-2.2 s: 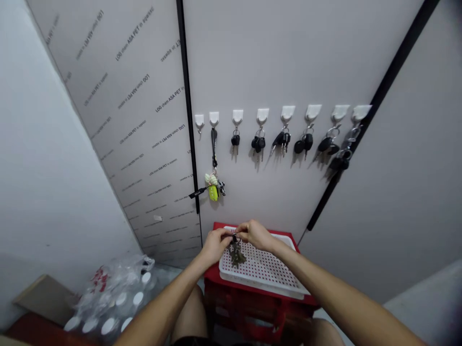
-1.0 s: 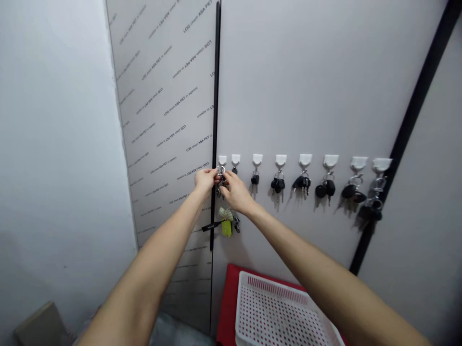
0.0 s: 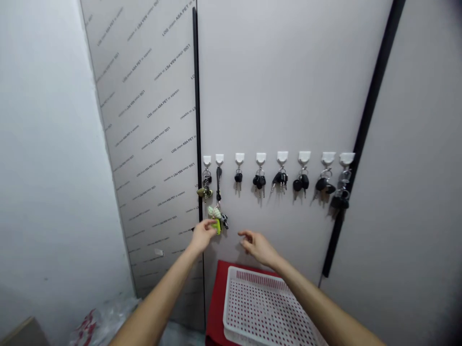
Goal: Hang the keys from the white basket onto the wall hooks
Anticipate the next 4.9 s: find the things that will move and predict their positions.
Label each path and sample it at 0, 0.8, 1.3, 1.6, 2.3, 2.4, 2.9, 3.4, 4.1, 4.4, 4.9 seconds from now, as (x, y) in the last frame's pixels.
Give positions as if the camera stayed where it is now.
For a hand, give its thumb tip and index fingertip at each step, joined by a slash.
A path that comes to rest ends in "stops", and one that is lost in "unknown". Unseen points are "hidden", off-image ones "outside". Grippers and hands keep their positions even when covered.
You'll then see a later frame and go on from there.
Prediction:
brass key bunch with oval tag: (206, 186) (206, 186) (206, 186) (209, 182) (209, 170) (217, 178) (260, 280) (267, 305) (248, 289) stops
green charm keychain with black strap: (217, 216) (217, 216) (217, 216) (217, 216) (207, 201) (209, 208) (263, 300) (259, 314) (253, 304) stops
small black-headed key set: (238, 178) (238, 178) (238, 178) (238, 178) (238, 178) (238, 178) (238, 178) (238, 178) (239, 178) (238, 169) (273, 206)
black-headed key bunch: (259, 181) (259, 181) (259, 181) (259, 181) (259, 181) (259, 181) (264, 175) (265, 236) (269, 324) stops
black and silver key bunch: (280, 180) (280, 180) (280, 180) (280, 180) (280, 180) (280, 180) (280, 180) (280, 180) (280, 180) (279, 176) (286, 211)
left hand: (217, 230)/(218, 223) (269, 204)/(246, 170) (232, 201)/(221, 186) (220, 193)/(213, 187) (207, 162)/(207, 164) (214, 170)/(214, 173) (257, 264)/(257, 273) (258, 294)/(261, 293) (244, 184)/(237, 182) (243, 172)/(242, 177) (277, 209)/(278, 211)
right hand: (242, 243)/(236, 236) (282, 202)/(299, 169) (263, 212)/(259, 198) (250, 219)/(245, 217) (263, 203)/(260, 197) (263, 190)/(263, 181) (268, 167)/(262, 168) (268, 222)/(263, 229) (292, 193)/(292, 185) (288, 180)/(287, 176) (293, 206)/(288, 205)

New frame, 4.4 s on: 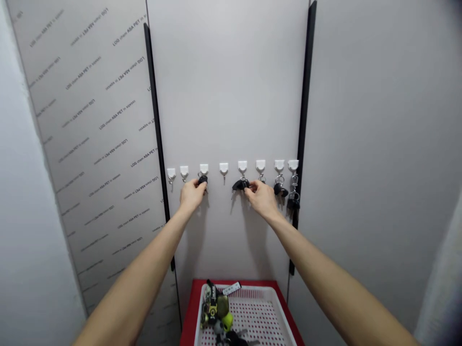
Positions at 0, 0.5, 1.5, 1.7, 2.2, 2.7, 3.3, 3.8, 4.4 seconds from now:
small black-headed key set: (202, 180) (237, 215) hidden hidden hidden hidden hidden hidden hidden
black and silver key bunch: (241, 185) (248, 218) hidden hidden hidden hidden hidden hidden hidden
black-headed keys on ring: (261, 179) (261, 179) (268, 188) (271, 185) (273, 184) (274, 166) (264, 165) (254, 235) (252, 315)
keys with large black fob: (280, 189) (280, 189) (283, 191) (281, 190) (282, 191) (283, 165) (272, 182) (264, 249) (264, 322)
black keys with metal clip: (293, 199) (293, 199) (293, 199) (293, 199) (293, 199) (295, 172) (274, 182) (265, 250) (269, 328)
left hand: (205, 184)/(205, 188) (239, 218)/(240, 219) (268, 194)/(260, 188) (268, 192)/(264, 192) (275, 193)/(274, 194) (274, 170)/(278, 174) (259, 170)/(260, 178) (252, 239)/(253, 249) (252, 316)/(248, 320)
right hand: (247, 188)/(247, 184) (251, 213)/(247, 213) (284, 194)/(288, 188) (282, 192)/(283, 189) (285, 192)/(283, 190) (290, 160)/(286, 162) (269, 171)/(267, 173) (260, 245)/(257, 246) (264, 311)/(258, 313)

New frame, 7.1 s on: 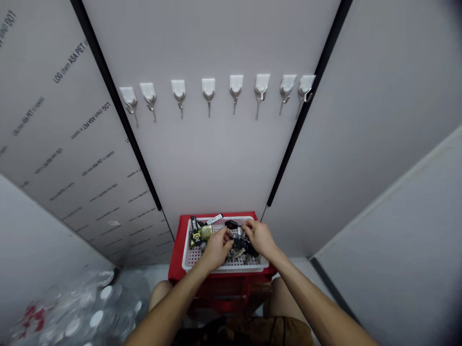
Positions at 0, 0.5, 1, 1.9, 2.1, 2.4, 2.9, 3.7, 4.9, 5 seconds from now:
keys with large black fob: (232, 225) (234, 222) (245, 223) (302, 117) (306, 109) (296, 120) (296, 126) stops
black keys with metal clip: hidden hidden hidden hidden hidden hidden hidden (245, 240) (249, 209) (255, 194)
left hand: (231, 243)/(233, 238) (228, 231)/(230, 233) (242, 214)/(244, 219) (304, 122)/(311, 105) (309, 114)/(317, 97) (298, 128)/(303, 115) (230, 221)/(235, 213) (234, 247)/(239, 241) (253, 197)/(255, 194) (258, 182)/(260, 179)
right hand: (244, 226)/(243, 231) (248, 222)/(247, 230) (250, 218)/(243, 216) (318, 100)/(317, 105) (321, 92)/(321, 95) (310, 103)/(310, 106) (261, 210)/(256, 210) (251, 231)/(250, 236) (255, 202)/(250, 201) (261, 186)/(256, 187)

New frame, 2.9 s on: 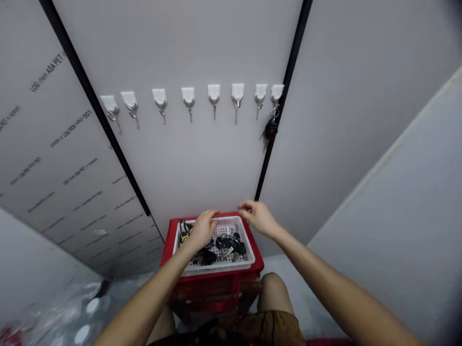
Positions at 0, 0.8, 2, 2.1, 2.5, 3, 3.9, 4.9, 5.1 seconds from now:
black keys with metal clip: hidden (233, 238) (234, 208) (238, 194) (259, 137) (265, 129) (254, 139) stops
left hand: (217, 220)/(221, 212) (222, 245)/(226, 240) (235, 196)/(238, 193) (239, 181)/(242, 179) (257, 123)/(259, 119) (264, 121)/(269, 111) (228, 183)/(232, 176) (216, 248)/(219, 247) (216, 245)/(219, 247)
right hand: (244, 208)/(240, 208) (237, 229)/(236, 234) (237, 200)/(233, 200) (241, 186)/(238, 187) (262, 119)/(264, 120) (270, 110)/(268, 107) (252, 161)/(248, 157) (227, 249)/(223, 245) (228, 243)/(224, 242)

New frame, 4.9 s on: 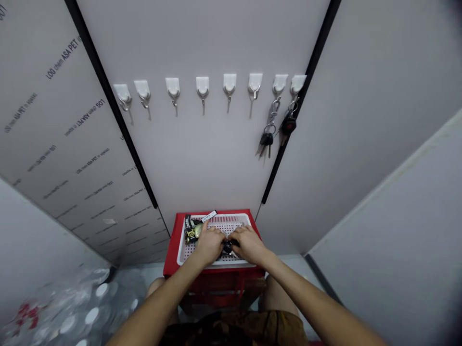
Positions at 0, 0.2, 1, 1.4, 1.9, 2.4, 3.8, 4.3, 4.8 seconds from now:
black and silver key bunch: hidden hidden hidden hidden hidden hidden (230, 234) (230, 230) (231, 203)
black-headed keys on ring: hidden hidden (229, 228) (234, 224) (253, 141) (252, 111) (249, 121) stops
left hand: (222, 245)/(226, 244) (223, 242)/(225, 244) (224, 223)/(226, 227) (233, 213)/(235, 219) (247, 145)/(244, 140) (244, 115)/(247, 105) (233, 241)/(234, 228) (233, 238)/(233, 225) (227, 209)/(228, 200)
right hand: (234, 247)/(229, 242) (235, 241)/(231, 240) (234, 223)/(234, 223) (235, 216)/(234, 220) (257, 125)/(259, 125) (260, 95)/(258, 90) (241, 232)/(238, 233) (238, 225)/(237, 227) (235, 197)/(233, 197)

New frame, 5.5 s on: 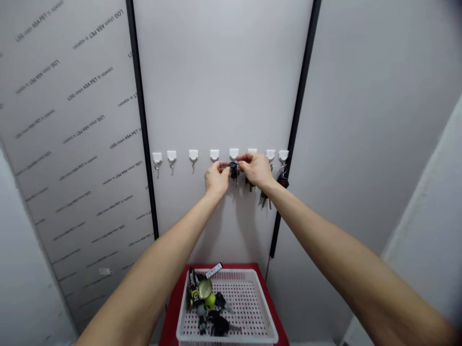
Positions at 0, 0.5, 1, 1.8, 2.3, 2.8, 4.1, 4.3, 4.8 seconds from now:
brass key bunch with oval tag: (202, 289) (202, 289) (202, 289) (209, 288) (216, 289) (221, 283) (224, 266) (215, 242) (211, 186)
left hand: (228, 170)/(229, 167) (220, 190)/(222, 185) (198, 281)/(204, 277) (200, 285)/(205, 276) (207, 286)/(213, 281) (219, 268)/(223, 271) (222, 243)/(223, 248) (217, 221)/(218, 226) (209, 167)/(210, 166)
right hand: (240, 163)/(235, 162) (243, 172)/(237, 169) (225, 287)/(218, 283) (214, 282)/(211, 276) (227, 266)/(225, 262) (244, 255)/(242, 251) (227, 244)/(229, 246) (221, 222)/(224, 222) (218, 170)/(213, 166)

